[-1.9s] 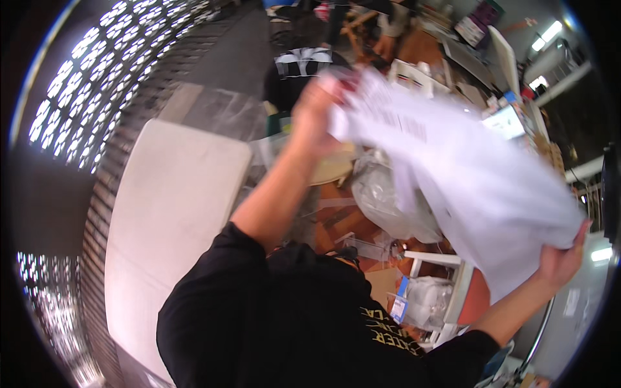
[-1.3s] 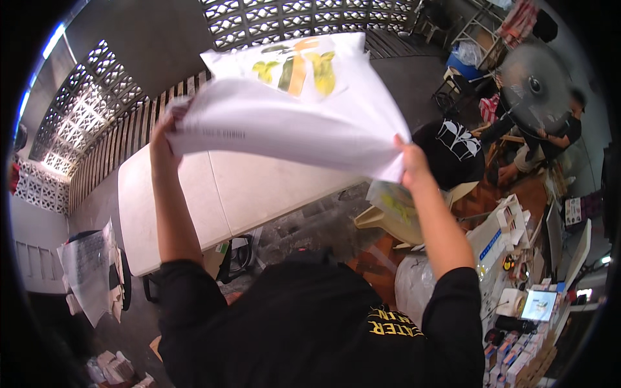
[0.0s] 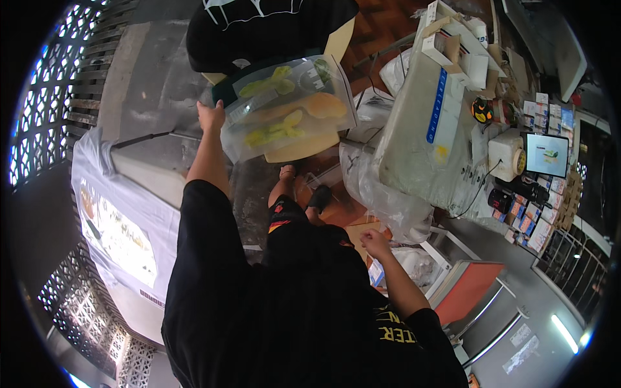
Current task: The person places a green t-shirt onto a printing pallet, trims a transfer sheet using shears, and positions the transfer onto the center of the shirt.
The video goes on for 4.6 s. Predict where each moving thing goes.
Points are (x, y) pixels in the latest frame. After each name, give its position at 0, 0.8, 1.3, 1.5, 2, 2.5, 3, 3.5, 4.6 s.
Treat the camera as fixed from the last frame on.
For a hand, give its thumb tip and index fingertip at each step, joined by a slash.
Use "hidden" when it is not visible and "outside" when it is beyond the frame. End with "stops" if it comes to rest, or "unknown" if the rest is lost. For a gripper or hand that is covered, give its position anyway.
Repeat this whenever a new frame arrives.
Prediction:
green t-shirt: (231, 87) (332, 89) outside outside (375, 360) (364, 339) (398, 334) (460, 327) (486, 364)
cardboard shirt insert: hidden hidden hidden hidden (351, 270) (287, 278) (296, 340) (296, 340) hidden
left hand: (218, 99)/(199, 101) (306, 88)/(312, 66) (360, 328)/(379, 316) (413, 372)/(420, 368) (374, 335)/(383, 331) (350, 314)/(351, 318) (410, 325)/(416, 320) (487, 255)/(489, 259) (487, 296)/(490, 290)
right hand: (360, 235)/(362, 235) (347, 190)/(348, 180) (445, 373)/(456, 365) (429, 371)/(438, 367) (357, 336)/(359, 336) (283, 322)/(283, 316) (361, 307)/(364, 307) (394, 346)/(398, 345) (448, 381)/(442, 384)

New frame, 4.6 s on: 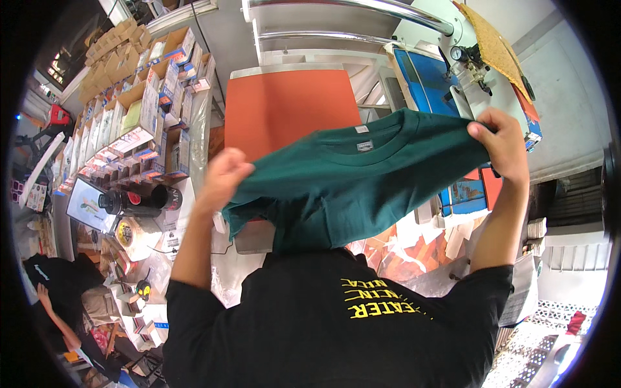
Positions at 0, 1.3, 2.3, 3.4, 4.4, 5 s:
green t-shirt: (344, 189) (296, 151) (300, 148) (303, 160) (306, 164) (297, 59)
left hand: (249, 167)/(238, 169) (214, 82)/(212, 85) (283, 258)/(290, 236) (215, 233)/(217, 229) (201, 226)/(208, 221) (120, 91)/(128, 83)
right hand: (469, 127)/(480, 131) (368, 71)/(369, 76) (339, 247)/(334, 225) (387, 212)/(394, 215) (408, 208)/(396, 204) (472, 68)/(463, 67)

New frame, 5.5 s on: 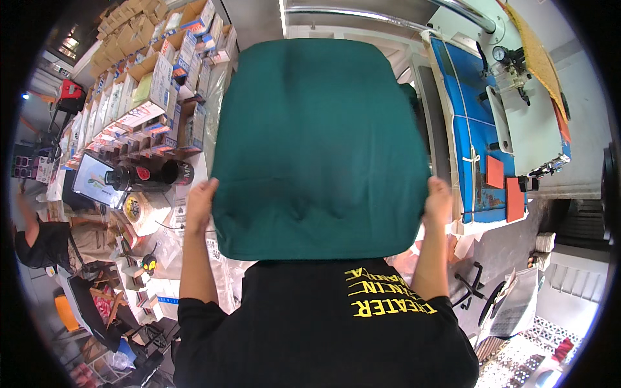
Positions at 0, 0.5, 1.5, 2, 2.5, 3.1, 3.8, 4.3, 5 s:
green t-shirt: (318, 150) (319, 149) (314, 142) (316, 142) (316, 147) (316, 151) (316, 138) (316, 130) (309, 134)
left hand: (215, 182)/(219, 182) (217, 217)/(224, 219) (272, 260)/(277, 251) (216, 192)/(226, 189) (215, 203)/(217, 204) (217, 197)/(220, 196) (243, 169)/(256, 171) (215, 83)/(230, 83) (217, 93)/(225, 94)
right hand: (431, 178)/(428, 179) (424, 210)/(416, 208) (417, 176)/(415, 174) (425, 196)/(412, 191) (420, 195)/(409, 192) (421, 199)/(418, 197) (399, 157)/(382, 163) (409, 88)/(404, 86) (411, 94)/(401, 95)

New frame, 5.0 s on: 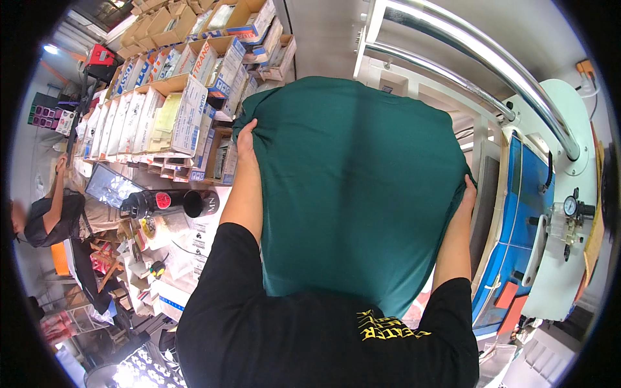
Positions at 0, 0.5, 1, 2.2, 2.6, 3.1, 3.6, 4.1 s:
green t-shirt: (349, 194) (365, 195) (361, 196) (361, 206) (356, 208) (350, 219) (361, 226) (357, 203)
left hand: (257, 117)/(267, 119) (376, 129)/(377, 116) (332, 97)/(334, 92) (246, 230)/(255, 227) (242, 235)/(250, 236) (238, 238)/(246, 237) (236, 239)/(244, 239) (273, 238)/(278, 240)
right hand: (465, 174)/(455, 169) (389, 134)/(401, 120) (420, 119)/(427, 118) (439, 281)/(433, 270) (427, 285)/(425, 282) (438, 286)/(434, 280) (440, 288)/(435, 283) (402, 270)/(393, 264)

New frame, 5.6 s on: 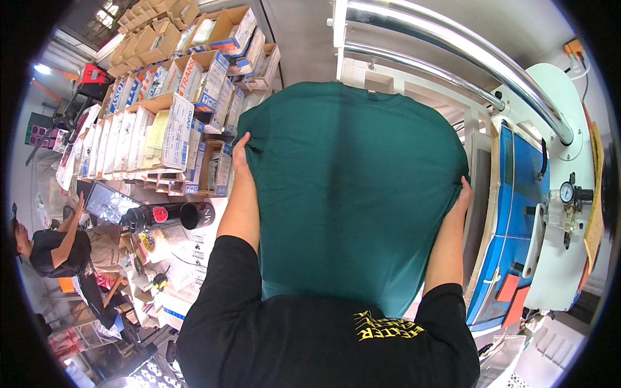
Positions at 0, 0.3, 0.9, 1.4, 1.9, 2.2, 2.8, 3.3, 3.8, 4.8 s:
left hand: (248, 131)/(259, 131) (250, 133)/(258, 134) (243, 129)/(251, 133) (248, 129)/(251, 133) (281, 184)/(289, 186) (270, 186)/(284, 189) (260, 159)/(270, 162) (256, 164)/(263, 165) stops
right hand: (462, 174)/(453, 172) (458, 173)/(451, 172) (456, 173)/(451, 172) (450, 177)/(447, 181) (433, 212)/(422, 213) (435, 213)/(423, 214) (452, 192)/(447, 189) (440, 202)/(439, 201) (437, 205)/(440, 201) (445, 211)/(444, 204)

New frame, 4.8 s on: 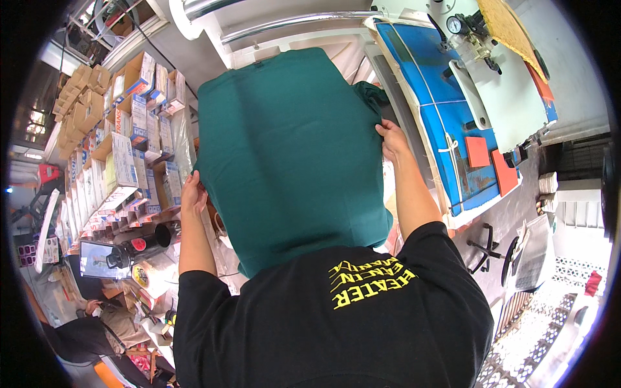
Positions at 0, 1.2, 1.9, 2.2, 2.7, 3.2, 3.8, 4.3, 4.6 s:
green t-shirt: (291, 157) (290, 156) (288, 162) (286, 167) (287, 169) (289, 169) (294, 172) (295, 177) (296, 178)
left hand: (197, 171)/(200, 169) (195, 171)/(201, 168) (208, 209)/(217, 206) (218, 234)/(226, 231) (216, 242)/(222, 240) (216, 242)/(221, 239) (212, 244)/(219, 240) (214, 254)/(220, 250) (212, 254)/(218, 251)
right hand: (376, 124)/(373, 119) (379, 128)/(373, 132) (386, 161)/(376, 162) (393, 175)/(384, 178) (393, 174)/(384, 172) (385, 173)/(383, 169) (399, 175)/(393, 175) (399, 191)/(395, 191) (401, 192)/(398, 192)

